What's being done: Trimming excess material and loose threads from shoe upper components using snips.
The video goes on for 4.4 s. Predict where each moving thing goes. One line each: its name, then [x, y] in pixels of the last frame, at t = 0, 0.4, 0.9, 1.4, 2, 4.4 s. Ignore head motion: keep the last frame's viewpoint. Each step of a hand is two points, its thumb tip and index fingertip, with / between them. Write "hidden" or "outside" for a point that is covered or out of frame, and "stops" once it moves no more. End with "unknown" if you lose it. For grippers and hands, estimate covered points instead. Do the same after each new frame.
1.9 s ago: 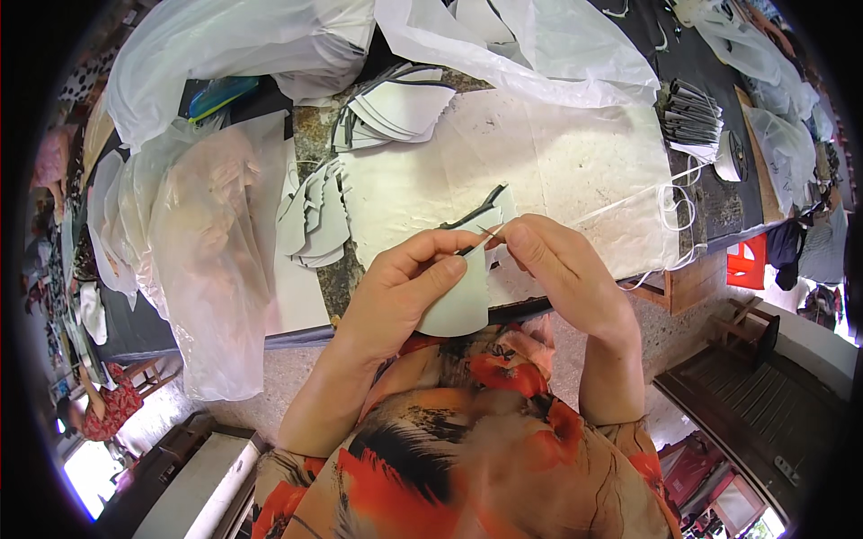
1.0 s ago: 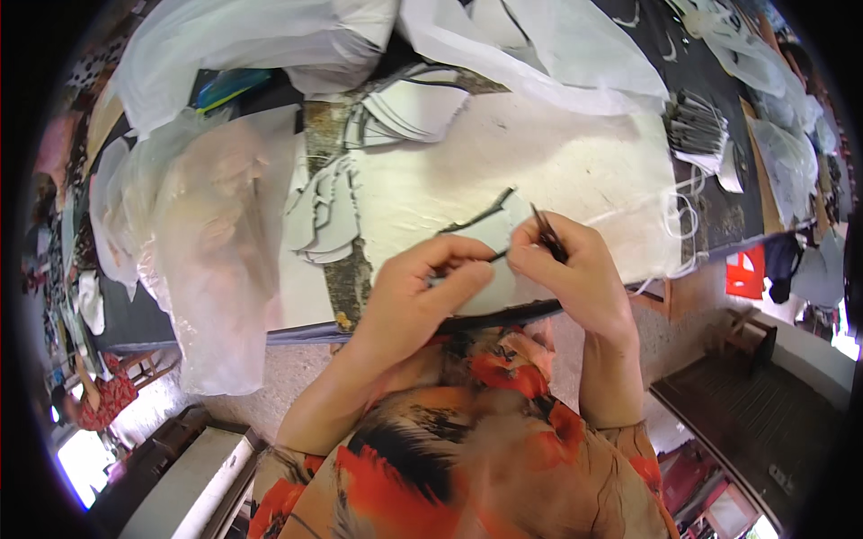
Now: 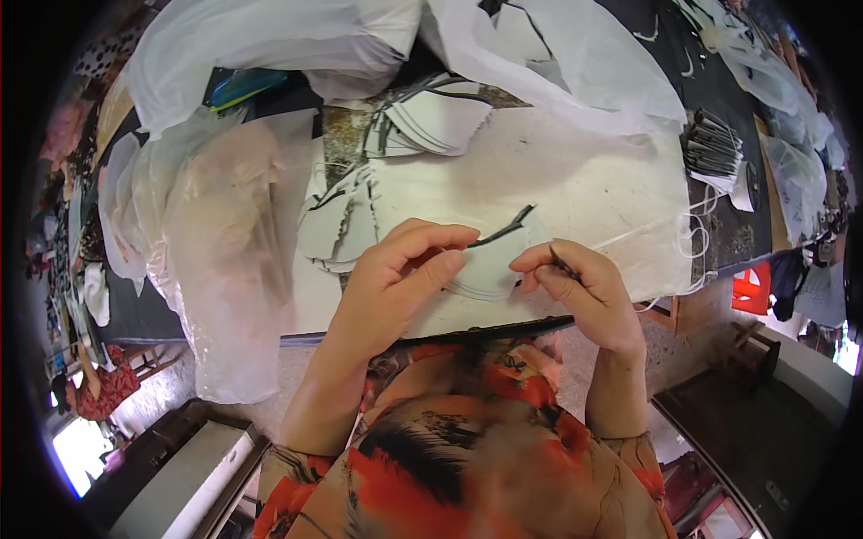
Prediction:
black thread snips: [562, 264] [528, 305] [549, 267] [510, 266] [497, 250] [522, 227]
grey shoe upper piece with black trim: [485, 267] [485, 267] [485, 267] [472, 265] [466, 266] [496, 264]
thin white tape strip: [677, 216] [657, 238] [653, 227] [642, 232] [640, 230] [648, 209]
left hand: [452, 259]/[464, 234] [512, 266]/[520, 258] [486, 285]/[482, 274] [471, 314]/[480, 284] [471, 313]/[482, 283] [473, 292]/[486, 252]
right hand: [541, 275]/[519, 265] [520, 314]/[501, 300] [515, 277]/[519, 270] [487, 274]/[493, 269] [485, 255]/[494, 251] [519, 232]/[526, 229]

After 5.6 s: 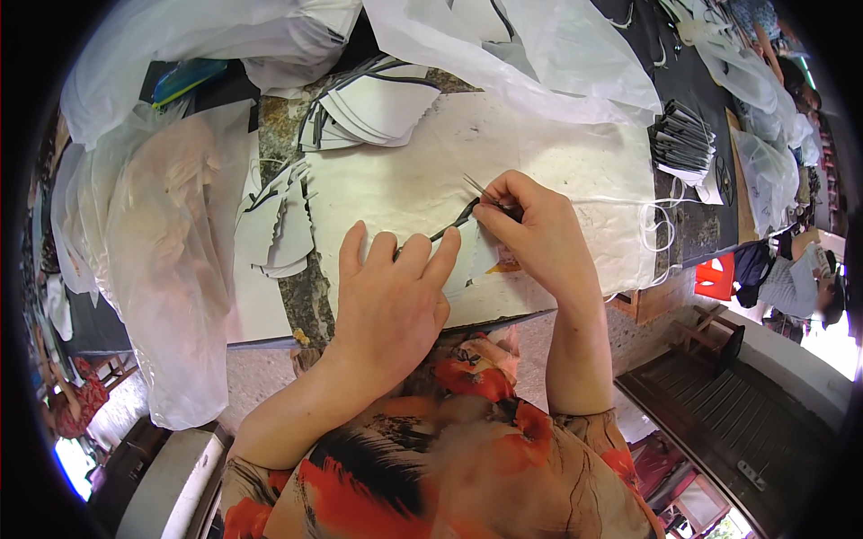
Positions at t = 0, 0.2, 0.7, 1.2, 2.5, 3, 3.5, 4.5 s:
black thread snips: [494, 199] [492, 198] [492, 213] [511, 217] [490, 208] [503, 221] [516, 258] [478, 268]
grey shoe upper piece with black trim: [464, 256] [467, 256] [456, 257] [446, 260] [456, 259] [454, 259] [437, 285] [409, 324]
left hand: [429, 287]/[452, 232] [430, 286]/[454, 231] [425, 287]/[443, 229] [423, 286]/[427, 236] [424, 284]/[450, 229] [420, 287]/[453, 210] [424, 299]/[429, 249] [423, 302]/[440, 271]
right hand: [482, 209]/[493, 203] [483, 211]/[494, 205] [481, 218]/[493, 208] [480, 231]/[485, 221] [477, 215]/[493, 210] [479, 234]/[484, 226] [479, 270]/[485, 255] [485, 281]/[476, 260]

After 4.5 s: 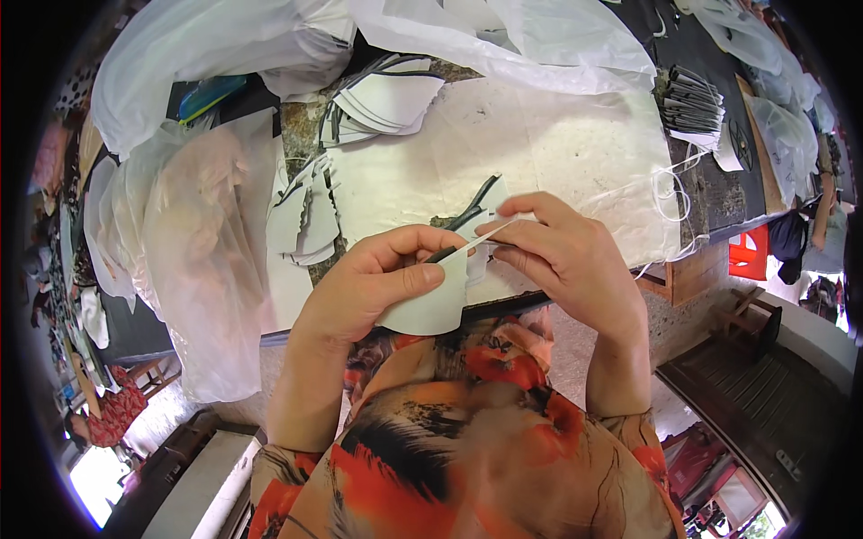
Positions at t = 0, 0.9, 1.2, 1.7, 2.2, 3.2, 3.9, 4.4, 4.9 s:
black thread snips: [496, 243] [514, 200] [529, 226] [528, 224] [525, 217] stops
grey shoe upper piece with black trim: [431, 299] [447, 297] [451, 298] [456, 292] [449, 289] [294, 220] [309, 206] [327, 203] [327, 215]
left hand: [443, 276]/[460, 247] [459, 271]/[476, 233] [462, 279]/[468, 218] [450, 255]/[447, 191] [425, 261]/[432, 261] [282, 222]/[277, 203] [326, 270]/[296, 174] [328, 262]/[297, 172] [362, 243]/[356, 181]
right hand: [504, 254]/[494, 235] [517, 210]/[501, 234] [489, 246]/[492, 244] [491, 247]/[498, 253] [489, 235]/[498, 244] [500, 221]/[493, 225] [504, 228]/[496, 233] [500, 229]/[492, 235] [501, 229]/[491, 243]

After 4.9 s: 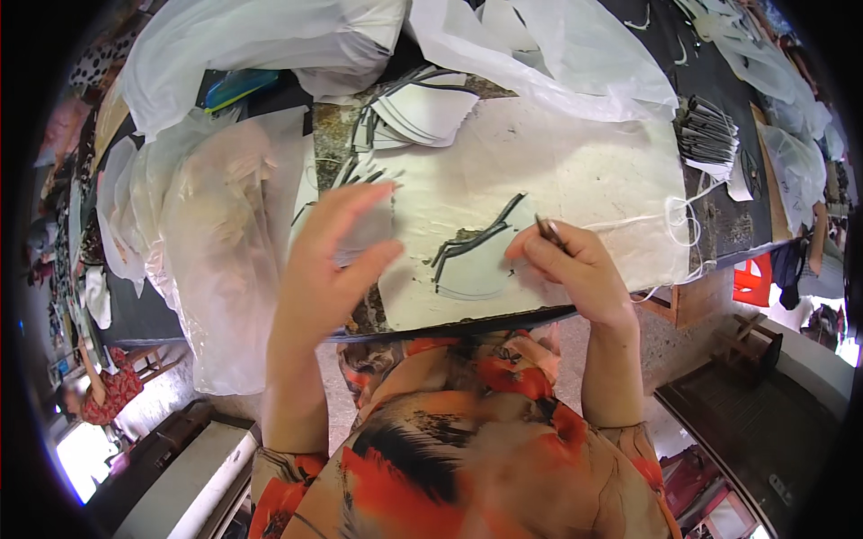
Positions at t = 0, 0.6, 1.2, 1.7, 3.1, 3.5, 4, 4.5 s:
black thread snips: [552, 236] [534, 287] [537, 264] [509, 276] [482, 252] [485, 253] [507, 244] [509, 241]
grey shoe upper piece with black trim: [473, 267] [473, 267] [473, 267] [469, 274] [458, 279] [462, 277] [481, 277] [485, 275]
thin white tape strip: [653, 216] [649, 220] [639, 219] [629, 222] [628, 214] [627, 214] [629, 212] [632, 207]
left hand: [390, 252]/[388, 190] [504, 263]/[503, 260] [475, 290]/[475, 283] [454, 322]/[464, 289] [460, 318]/[464, 279] [463, 311]/[465, 276] [468, 310]/[464, 266] [470, 309]/[468, 259]
right hand: [523, 247]/[512, 260] [511, 295]/[504, 295] [503, 282]/[510, 276] [481, 289]/[486, 287] [472, 254]/[481, 251] [474, 255]/[485, 251] [498, 245]/[506, 240] [499, 241]/[506, 238]

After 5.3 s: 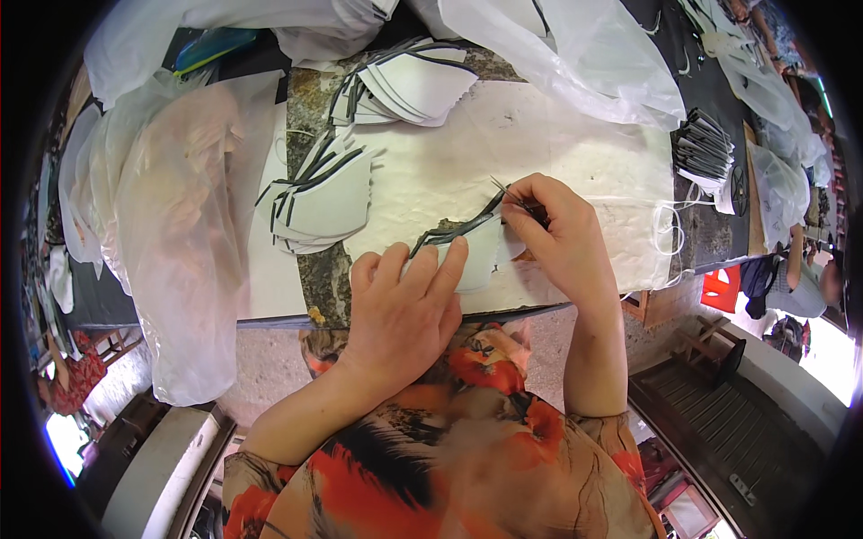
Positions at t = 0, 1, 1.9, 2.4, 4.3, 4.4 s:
black thread snips: [523, 205] [508, 205] [528, 228] [535, 242] [499, 250] [500, 251]
grey shoe upper piece with black trim: [476, 259] [478, 258] [474, 259] [464, 264] [425, 286] [424, 290]
left hand: [448, 299]/[459, 244] [445, 296]/[476, 226] [458, 268]/[462, 235] [465, 273]/[462, 235] [445, 249]/[436, 241] [446, 256]/[441, 245]
right hand: [510, 212]/[514, 200] [504, 212]/[509, 202] [498, 236]/[511, 221] [501, 252]/[507, 231] [492, 264]/[498, 242] [492, 264]/[497, 243]

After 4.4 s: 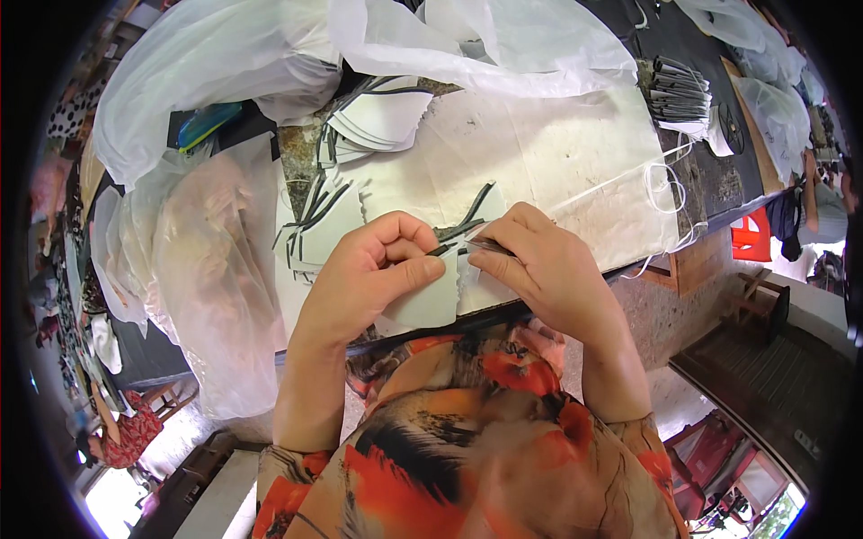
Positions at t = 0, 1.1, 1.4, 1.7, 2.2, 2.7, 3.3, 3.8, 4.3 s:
black thread snips: [489, 247] [515, 245] [532, 229] [543, 222] [544, 222] [536, 254] [624, 222] [574, 221] [534, 277]
grey shoe upper piece with black trim: [425, 295] [451, 283] [474, 287] [506, 282] [510, 286] [494, 229] [563, 207] [447, 231] [305, 224]
grey shoe upper piece with black trim: [475, 276] [475, 276] [475, 276] [475, 276] [475, 276] [454, 261] [432, 245] [442, 254] [455, 265]
thin white tape strip: [623, 175] [625, 176] [625, 176] [625, 176] [625, 176] [625, 176] [625, 176] [625, 176] [627, 195]
left hand: [437, 260]/[433, 252] [443, 256]/[442, 238] [439, 260]/[453, 254] [476, 270]/[490, 262] [486, 281]/[493, 280] [488, 248]/[486, 246] [424, 252]/[409, 204] [439, 258]/[421, 212] [469, 256]/[474, 232]
right hand: [482, 260]/[487, 240] [476, 262]/[482, 257] [498, 251]/[498, 251] [510, 242]/[506, 242] [514, 243]/[504, 237] [491, 277]/[508, 246] [586, 222]/[597, 231] [536, 227]/[523, 223] [526, 282]/[495, 273]

